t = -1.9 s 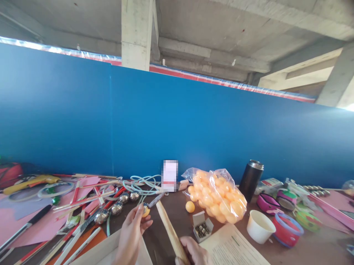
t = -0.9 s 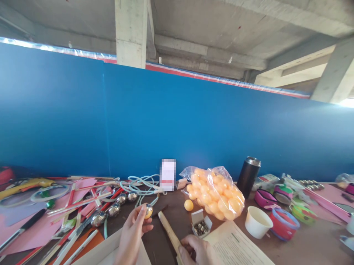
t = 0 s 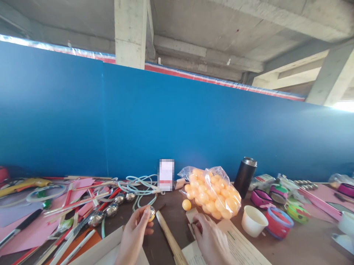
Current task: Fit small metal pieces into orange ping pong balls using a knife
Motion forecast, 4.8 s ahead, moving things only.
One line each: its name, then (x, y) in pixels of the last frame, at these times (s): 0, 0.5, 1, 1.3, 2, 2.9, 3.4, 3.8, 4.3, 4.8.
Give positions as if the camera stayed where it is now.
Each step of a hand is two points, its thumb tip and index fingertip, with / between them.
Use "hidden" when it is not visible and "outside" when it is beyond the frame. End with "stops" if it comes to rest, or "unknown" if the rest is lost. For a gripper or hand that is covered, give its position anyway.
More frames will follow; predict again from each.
orange ping pong ball studded with tacks: (150, 213) (151, 214) (152, 214) (153, 215) (157, 220) (163, 228) stops
small metal thumbtack: hidden hidden (195, 222) (190, 226) (184, 234) (180, 244) hidden hidden hidden hidden
left hand: (150, 209)/(150, 207) (152, 209)/(151, 207) (152, 209)/(152, 208) (153, 210)/(153, 207) (159, 214)/(159, 213) (165, 227)/(167, 220) (166, 228)/(167, 221) stops
right hand: (198, 226)/(196, 224) (200, 226)/(197, 230) (198, 223)/(196, 222) (190, 224)/(189, 222) (184, 230)/(184, 230) (179, 242)/(179, 242) (180, 245)/(177, 248) (179, 244)/(177, 248) stops

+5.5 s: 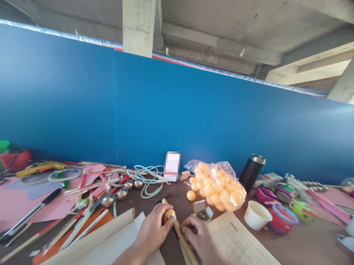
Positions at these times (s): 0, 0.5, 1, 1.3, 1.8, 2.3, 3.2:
orange ping pong ball studded with tacks: (170, 216) (170, 216) (170, 216) (170, 216) (170, 215) (168, 210) (160, 199)
left hand: (172, 216)/(174, 209) (172, 216)/(174, 209) (172, 216)/(174, 209) (172, 216)/(174, 209) (172, 215)/(174, 209) (170, 208)/(171, 203) (159, 194)/(159, 193)
right hand: (184, 226)/(182, 231) (183, 226)/(182, 231) (183, 226)/(182, 231) (183, 227)/(182, 231) (185, 225)/(183, 229) (174, 241)/(168, 241) (165, 226)/(161, 224)

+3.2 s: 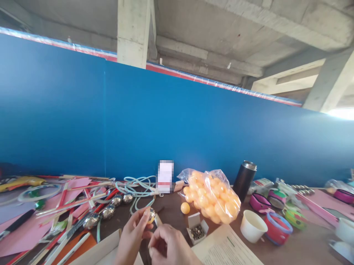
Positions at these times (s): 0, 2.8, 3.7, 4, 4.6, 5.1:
orange ping pong ball studded with tacks: (150, 216) (151, 218) (149, 222) (149, 223) (149, 226) (149, 218)
left hand: (150, 211)/(151, 209) (149, 212)/(153, 210) (158, 220)/(159, 213) (158, 220)/(159, 216) (158, 224)/(158, 221) (152, 216)/(151, 207)
right hand: (156, 249)/(152, 246) (183, 185)/(180, 185) (162, 213)/(161, 215) (160, 213)/(159, 217) (158, 219)/(160, 221) (163, 209)/(164, 212)

